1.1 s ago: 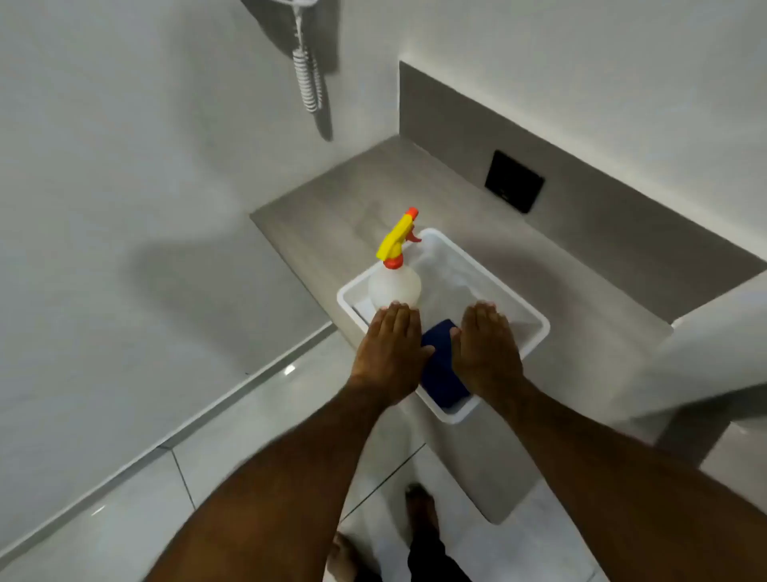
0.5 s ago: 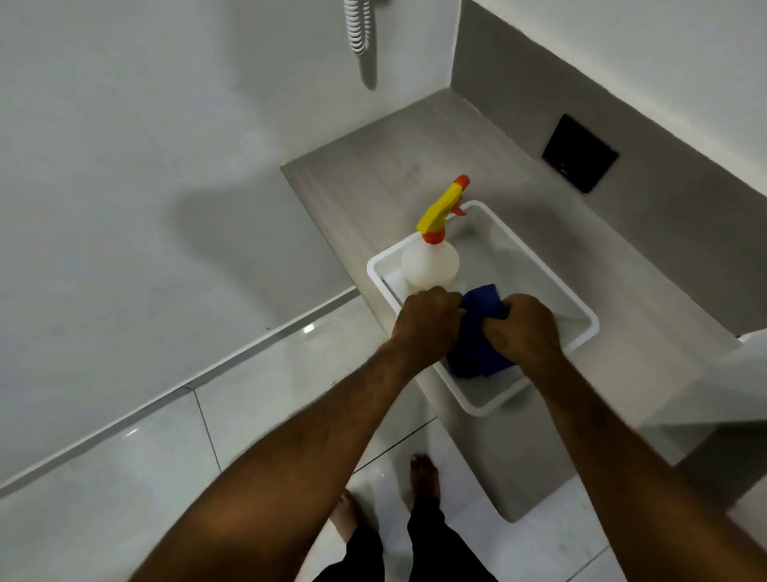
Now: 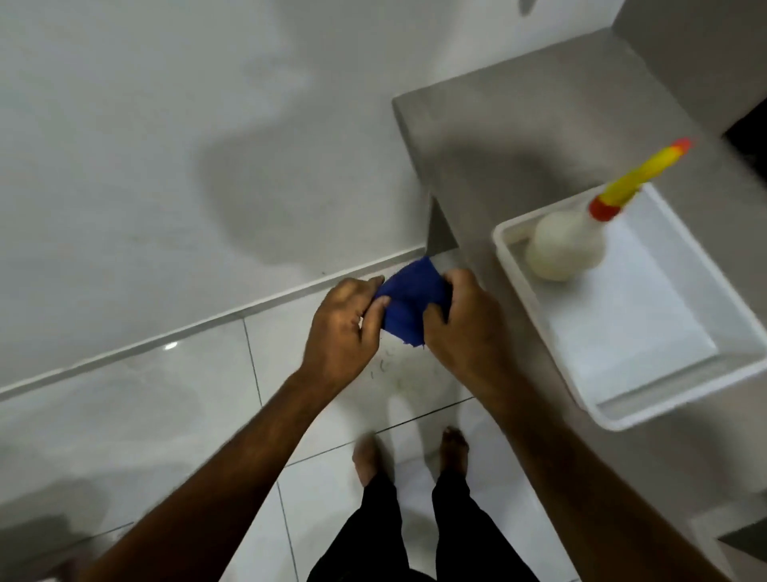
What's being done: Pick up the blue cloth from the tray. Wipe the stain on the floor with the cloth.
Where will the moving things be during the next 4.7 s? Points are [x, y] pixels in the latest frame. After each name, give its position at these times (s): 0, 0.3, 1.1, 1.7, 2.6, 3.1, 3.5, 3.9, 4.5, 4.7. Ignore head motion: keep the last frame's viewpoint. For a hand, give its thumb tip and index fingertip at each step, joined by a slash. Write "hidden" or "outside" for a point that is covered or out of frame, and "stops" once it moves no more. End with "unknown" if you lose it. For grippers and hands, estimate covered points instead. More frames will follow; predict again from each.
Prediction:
blue cloth: [412, 300] [387, 332] [415, 374] [429, 376] [362, 369] [342, 365] [338, 350] [336, 344] [347, 341] [377, 379]
left hand: [380, 295]/[380, 279] [346, 366]/[326, 338] [362, 425]/[339, 386] [363, 425]/[338, 386] [361, 421]/[331, 383] [357, 414]/[328, 375] [357, 413]/[325, 375] [358, 411]/[326, 373] [359, 393]/[329, 354] [365, 394]/[339, 353]
right hand: [431, 302]/[435, 284] [401, 334]/[403, 323] [408, 380]/[415, 363] [416, 383]/[429, 368] [359, 386]/[355, 364] [340, 379]/[334, 359] [336, 366]/[332, 346] [335, 359]/[328, 339] [346, 355]/[343, 333] [380, 396]/[368, 375]

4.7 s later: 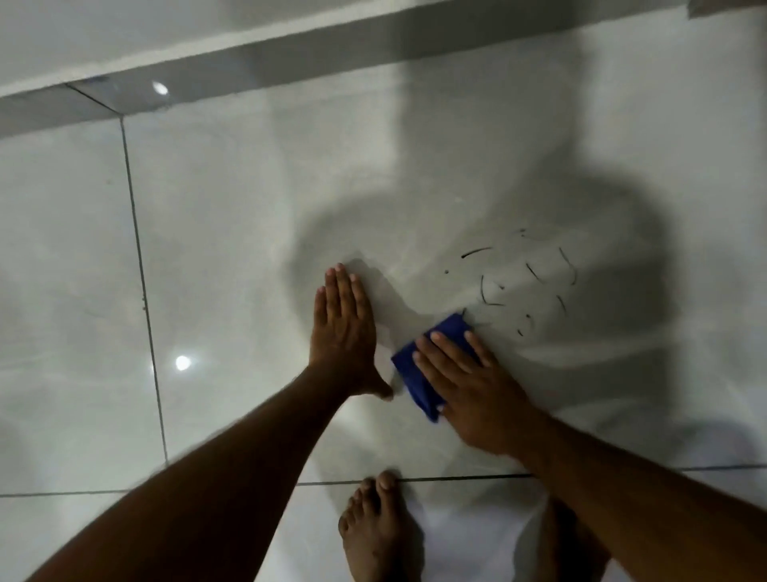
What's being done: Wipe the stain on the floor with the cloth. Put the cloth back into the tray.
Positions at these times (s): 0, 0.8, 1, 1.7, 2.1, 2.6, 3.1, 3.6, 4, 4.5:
blue cloth: [440, 364] [515, 255] [529, 339] [569, 274] [552, 265] [615, 396] [461, 441] [533, 551] hidden hidden
left hand: [401, 396]/[351, 273] [457, 380]/[431, 254] [463, 369]/[460, 250] [463, 376]/[450, 254] [365, 431]/[332, 314] [363, 435]/[327, 316] [422, 429]/[403, 426] outside/[467, 565] unknown
right hand: [437, 403]/[419, 346] [484, 288]/[503, 228] [537, 373]/[502, 326] [519, 295]/[565, 251] [500, 289]/[549, 241] [568, 411]/[615, 367] [446, 459]/[470, 409] outside unknown

